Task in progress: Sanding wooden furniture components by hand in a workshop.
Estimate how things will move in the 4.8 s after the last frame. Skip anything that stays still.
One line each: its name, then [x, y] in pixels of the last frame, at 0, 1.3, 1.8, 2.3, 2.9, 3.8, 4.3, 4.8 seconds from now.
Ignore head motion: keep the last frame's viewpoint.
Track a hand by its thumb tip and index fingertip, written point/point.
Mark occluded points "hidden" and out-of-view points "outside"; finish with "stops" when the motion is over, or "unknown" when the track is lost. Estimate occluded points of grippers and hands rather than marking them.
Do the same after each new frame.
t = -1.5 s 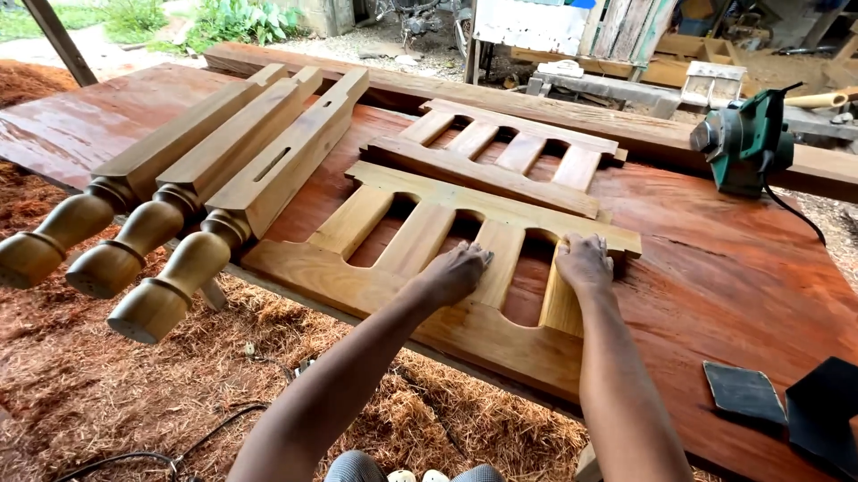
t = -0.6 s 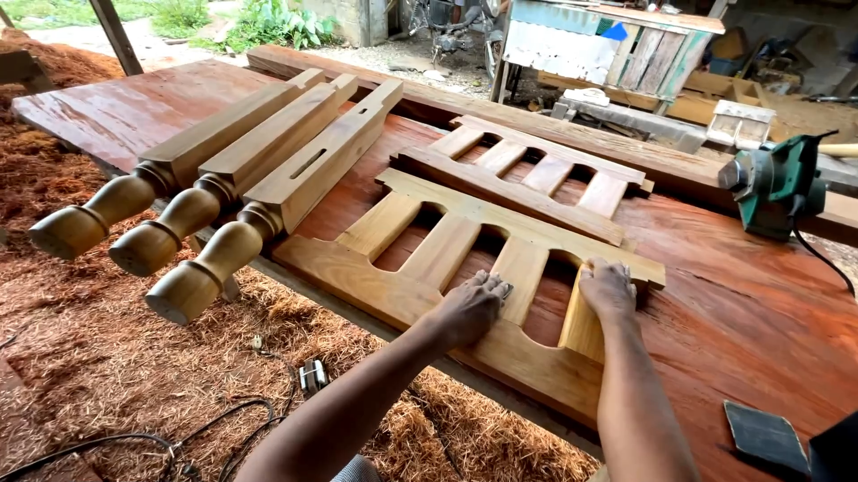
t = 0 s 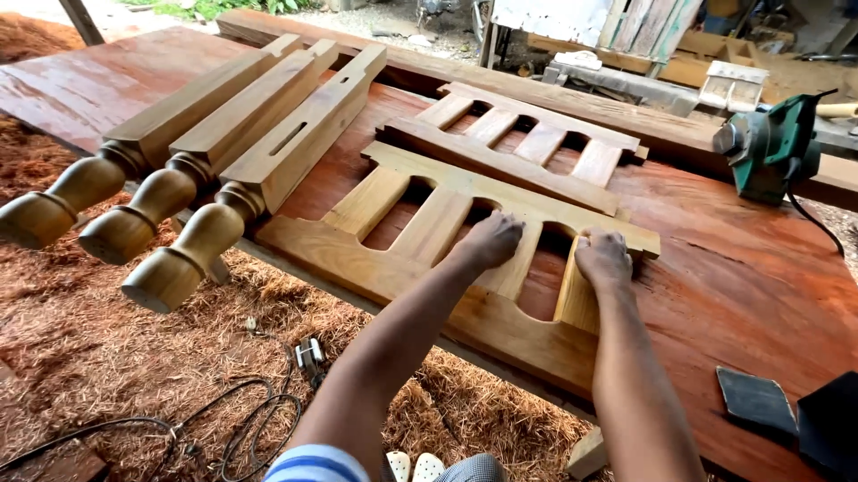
left hand: [510, 240]/[512, 237] [488, 289]/[495, 273] [517, 252]/[520, 247] [516, 286]/[520, 268] [533, 250]/[536, 243] [527, 274]/[532, 266] [528, 296]/[535, 282] [525, 275]/[534, 271]

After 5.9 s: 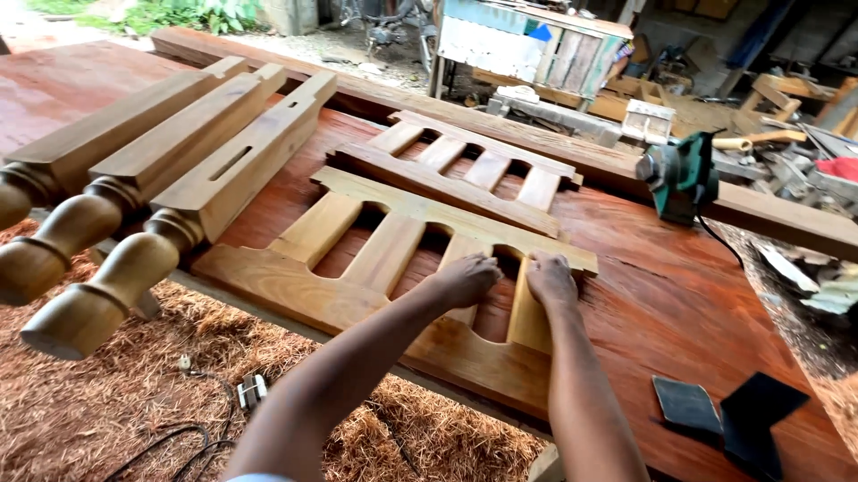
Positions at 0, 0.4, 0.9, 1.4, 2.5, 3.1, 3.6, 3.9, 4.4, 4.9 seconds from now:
left hand: [487, 285]/[491, 283] [498, 268]/[503, 263] [499, 278]/[503, 272] [490, 318]/[489, 315] [489, 312]/[486, 312] [502, 261]/[502, 260] [490, 287]/[490, 288] [476, 308]/[478, 300] [467, 326]/[468, 313] [496, 268]/[494, 273]
right hand: [533, 260]/[530, 253] [536, 262]/[531, 256] [539, 265]/[536, 259] [540, 269]/[538, 260] stops

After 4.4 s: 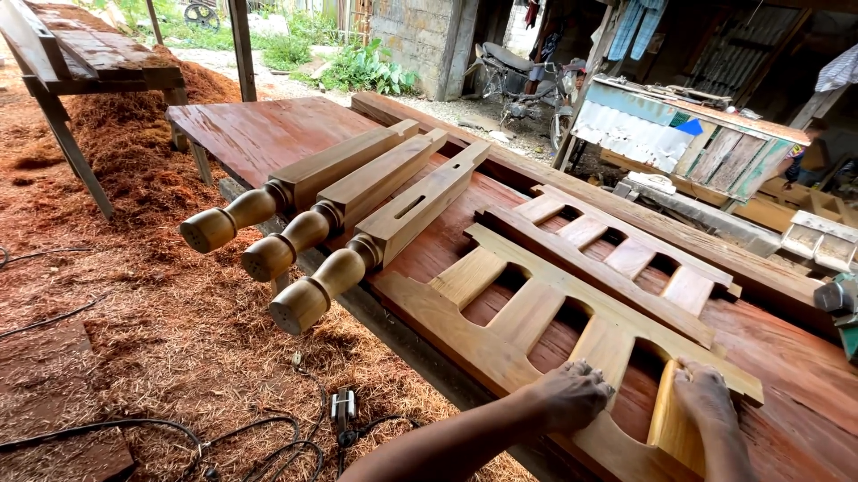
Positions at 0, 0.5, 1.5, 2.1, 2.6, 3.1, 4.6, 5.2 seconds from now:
left hand: [597, 400]/[598, 386] [630, 349]/[626, 353] [601, 383]/[602, 375] [589, 410]/[586, 396] [589, 410]/[596, 388] [600, 382]/[594, 371] [577, 397]/[579, 388] [608, 332]/[610, 331]

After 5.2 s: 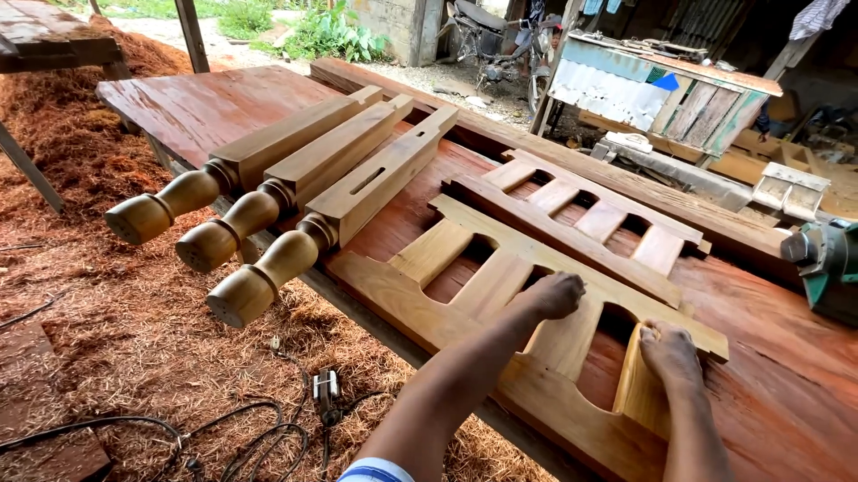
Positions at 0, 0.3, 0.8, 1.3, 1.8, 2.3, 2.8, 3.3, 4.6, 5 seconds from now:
small folded piece of sandpaper: hidden [557, 320] [555, 331] [564, 299] [569, 310] [574, 322] [583, 333] [589, 325] hidden hidden
left hand: [575, 297]/[577, 295] [552, 327]/[552, 332] [549, 339]/[548, 338] [561, 320]/[566, 315] [553, 343]/[560, 332] [567, 340]/[566, 335] [579, 354]/[578, 348] [582, 346]/[594, 338] [537, 391]/[560, 384] [580, 314]/[586, 314]

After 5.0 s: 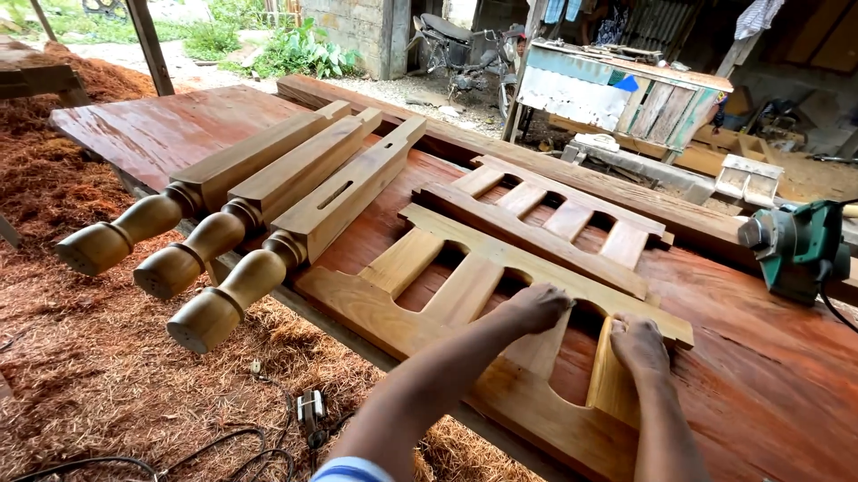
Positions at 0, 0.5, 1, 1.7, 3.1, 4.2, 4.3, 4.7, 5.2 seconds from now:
small folded piece of sandpaper: hidden hidden hidden hidden hidden hidden hidden [541, 369] [646, 437]
left hand: [557, 313]/[563, 312] [521, 374]/[528, 367] [544, 318]/[550, 318] [508, 370]/[526, 356] [545, 317]/[547, 320] [429, 259]/[441, 272] [474, 291]/[481, 301] [560, 384]/[556, 340] [579, 393]/[567, 343]
right hand: [614, 318]/[617, 312] [612, 327]/[612, 313] [613, 319]/[615, 312] [611, 323]/[612, 311] [616, 317]/[615, 310] [486, 312]/[504, 256] [480, 340]/[486, 274] [602, 382]/[606, 361] [640, 447]/[646, 423]

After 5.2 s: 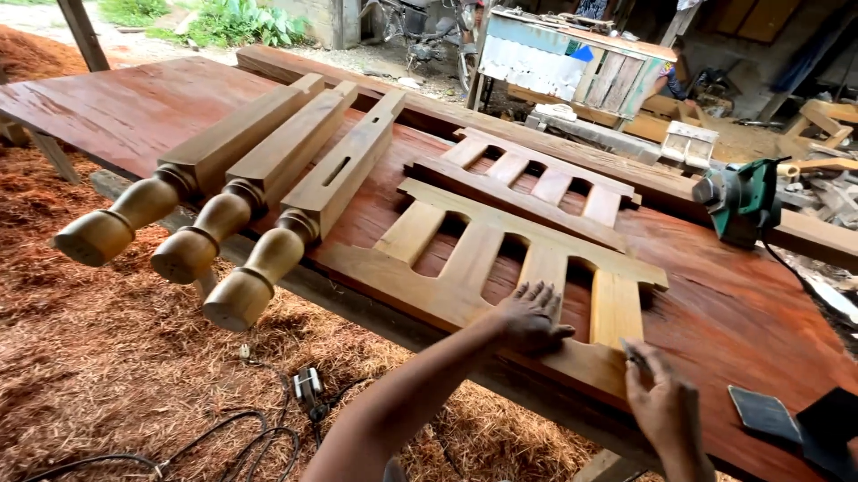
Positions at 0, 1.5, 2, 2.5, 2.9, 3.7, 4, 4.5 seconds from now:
small folded piece of sandpaper: [633, 355] [618, 371] [618, 368] [617, 379] [617, 379] [604, 300] [597, 284] hidden
left hand: [575, 329]/[559, 290] [513, 334]/[514, 302] [451, 267]/[439, 248] [446, 272]/[435, 262] [445, 275]/[436, 262] [446, 274]/[437, 260] [443, 271]/[435, 256] [448, 276]/[440, 264]
right hand: [629, 364]/[632, 344] [607, 374]/[617, 345] [603, 366]/[621, 347] [607, 369]/[616, 351] [605, 373]/[615, 355] [599, 297]/[601, 287] [593, 278]/[597, 270] [602, 372]/[602, 351]

